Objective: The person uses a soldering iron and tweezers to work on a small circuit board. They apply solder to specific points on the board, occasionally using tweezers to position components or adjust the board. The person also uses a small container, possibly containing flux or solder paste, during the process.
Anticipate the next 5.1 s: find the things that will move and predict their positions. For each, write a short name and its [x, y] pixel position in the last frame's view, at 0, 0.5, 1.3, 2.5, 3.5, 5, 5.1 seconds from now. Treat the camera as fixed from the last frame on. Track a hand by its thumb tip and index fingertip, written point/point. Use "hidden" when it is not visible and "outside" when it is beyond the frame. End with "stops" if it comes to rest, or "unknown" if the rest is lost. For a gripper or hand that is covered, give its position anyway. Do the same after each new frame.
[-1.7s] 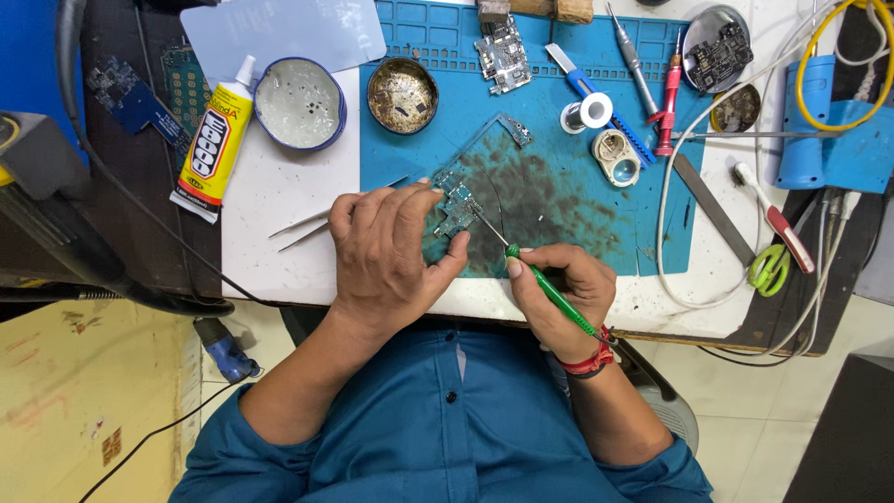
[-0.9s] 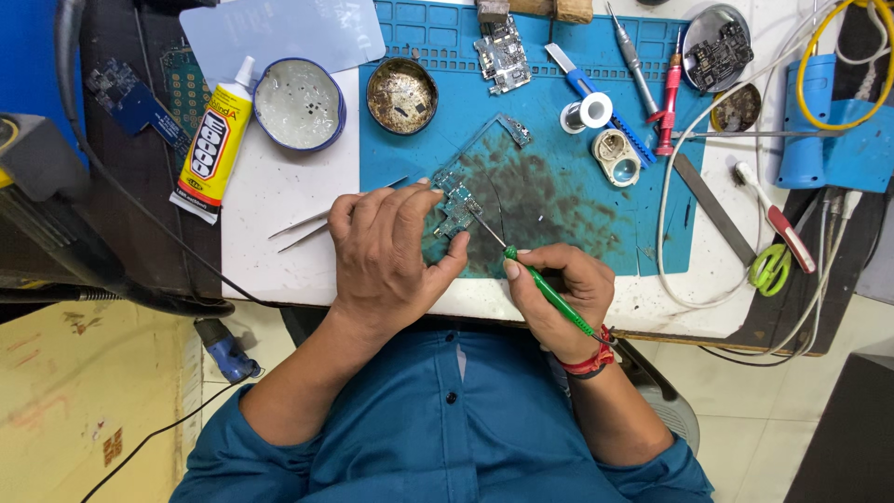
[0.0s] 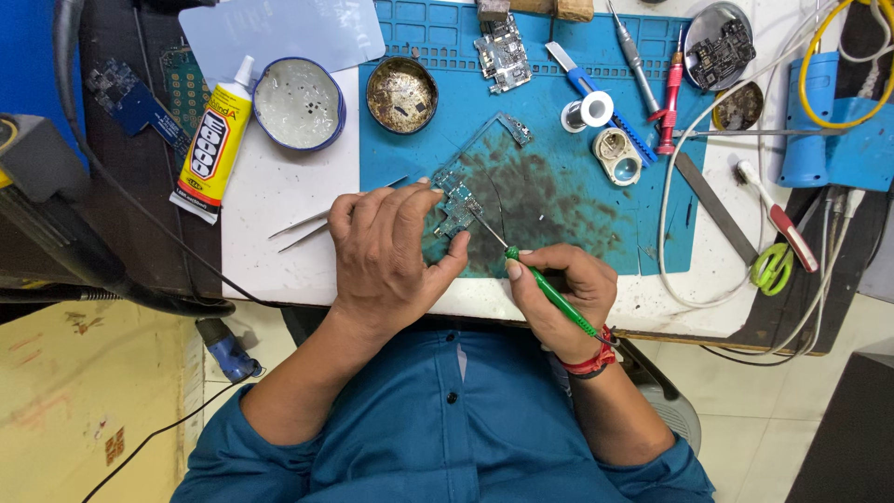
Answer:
green-handled soldering iron: [539, 279] [540, 278] [541, 279] [540, 279] [538, 278] [629, 336] [638, 347]
small teal circuit board with a thin arm: [455, 196] [456, 194] [455, 195] [455, 194] [455, 194] [464, 213] [469, 220]
left hand: [462, 237]/[434, 192] [461, 236]/[434, 192] [462, 235]/[434, 191] [461, 236]/[434, 192] [461, 234]/[434, 190] [464, 250]/[435, 212] [466, 256]/[435, 217]
right hand: [515, 265]/[522, 258] [516, 264]/[523, 257] [518, 264]/[525, 259] [519, 265]/[526, 259] [516, 262]/[523, 256] [598, 279]/[612, 273] [606, 285]/[619, 279]

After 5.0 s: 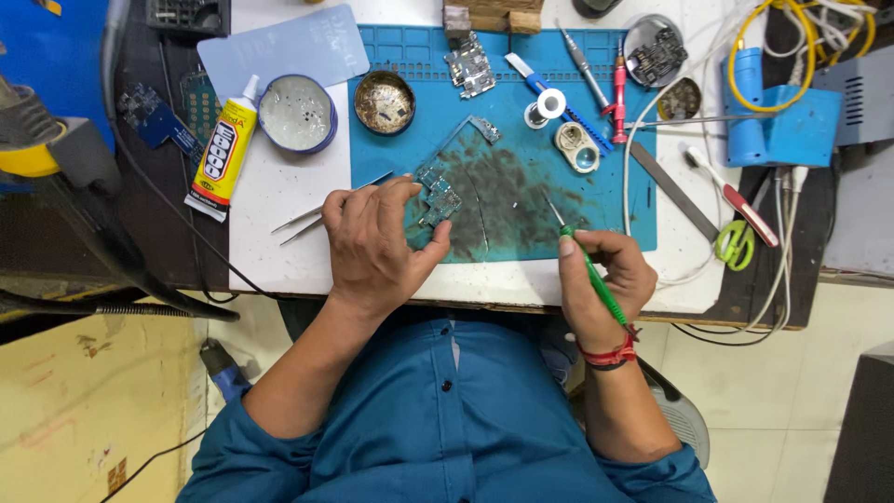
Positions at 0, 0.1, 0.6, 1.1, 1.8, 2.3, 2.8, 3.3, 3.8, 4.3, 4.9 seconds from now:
green-handled soldering iron: [591, 272] [601, 282] [732, 312] outside outside outside outside outside hidden hidden hidden
small teal circuit board with a thin arm: [440, 190] [444, 195] [465, 223] [461, 204] [465, 197] [467, 205] [459, 209] [459, 209] [449, 196] stops
metal tweezers: [313, 215] [313, 215] [313, 215] [313, 215] [313, 215] [313, 215] [328, 210] [564, 252] [585, 173] [563, 169] [560, 171]
left hand: [444, 225]/[412, 186] [446, 230]/[412, 189] [444, 252]/[435, 212] [430, 236]/[443, 202] [436, 233]/[450, 197] [437, 234]/[447, 200] [324, 225]/[309, 206] [456, 277]/[448, 254] [421, 234]/[419, 218] [426, 235]/[424, 219] [426, 237]/[424, 222]
right hand: [565, 240]/[577, 233] [573, 245]/[584, 239] [711, 253]/[731, 252] outside outside [665, 113]/[672, 103] [460, 265]/[459, 254] [523, 245]/[516, 237] [543, 176]/[552, 157] [527, 175]/[530, 153] [525, 177]/[527, 156]

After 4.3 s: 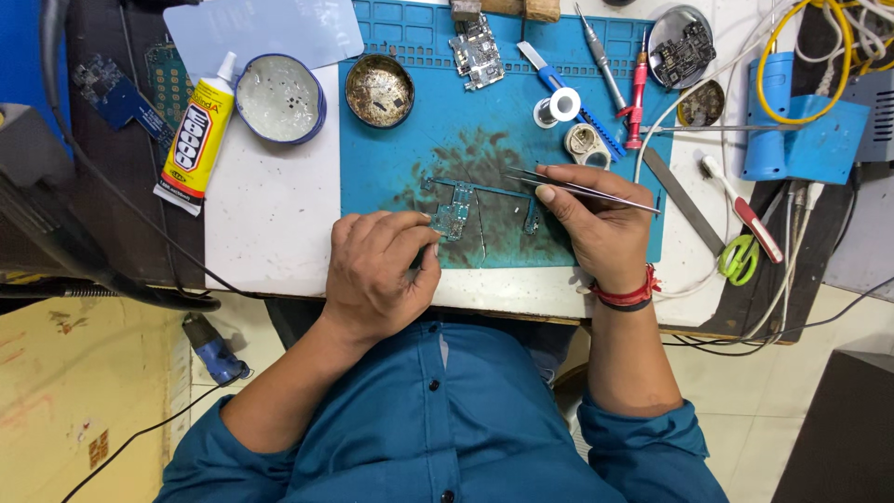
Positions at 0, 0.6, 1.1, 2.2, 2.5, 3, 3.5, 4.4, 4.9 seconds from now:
small teal circuit board with a thin arm: [460, 205] [458, 207] [457, 209] [462, 176] stops
metal tweezers: [584, 190] [580, 193] [604, 189] [552, 242] [585, 250] [548, 274] [542, 273] [506, 286] [496, 290]
left hand: [432, 252]/[431, 236] [432, 254]/[431, 238] [437, 255]/[432, 239] [483, 243]/[481, 227] [468, 245]/[470, 228] [458, 248]/[456, 207] [449, 245]/[453, 224] [450, 276]/[420, 235] [444, 268]/[430, 247]
right hand: [545, 193]/[550, 170] [542, 195]/[547, 174] [574, 189]/[576, 174] [563, 237]/[550, 225] [575, 243]/[577, 225] [518, 262]/[533, 241] [511, 263]/[527, 245] [474, 277]/[487, 261] [470, 279]/[482, 264]

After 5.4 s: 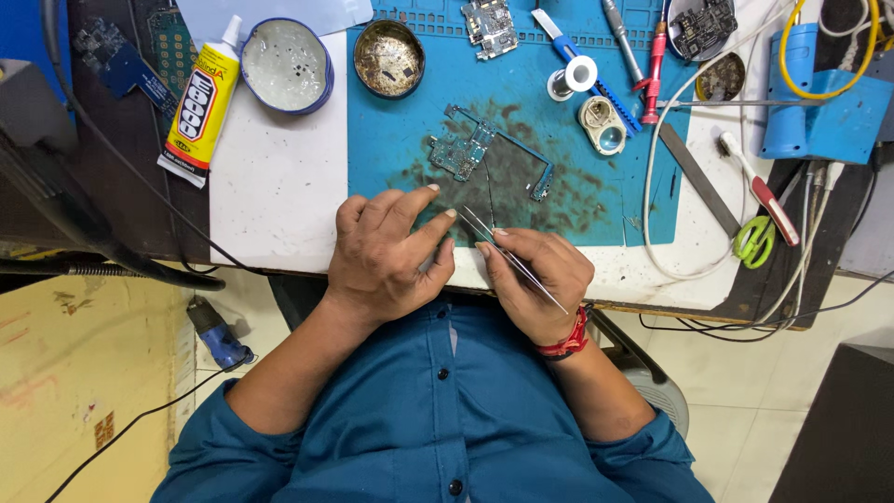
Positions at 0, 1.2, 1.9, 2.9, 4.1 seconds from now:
metal tweezers: [513, 261] [557, 205] [555, 232] [540, 245] [517, 248]
round blue tin of whitish flux: [286, 66] [286, 66] [286, 66] [295, 66] [429, 222]
left hand: [447, 240]/[447, 214] [456, 244]/[460, 211] [458, 249]/[456, 211] [327, 96]/[256, 13] [465, 241]/[415, 177]
right hand: [485, 248]/[499, 234] [521, 195]/[527, 200] [515, 225]/[523, 225] [512, 244]/[526, 220] [491, 236]/[496, 222]

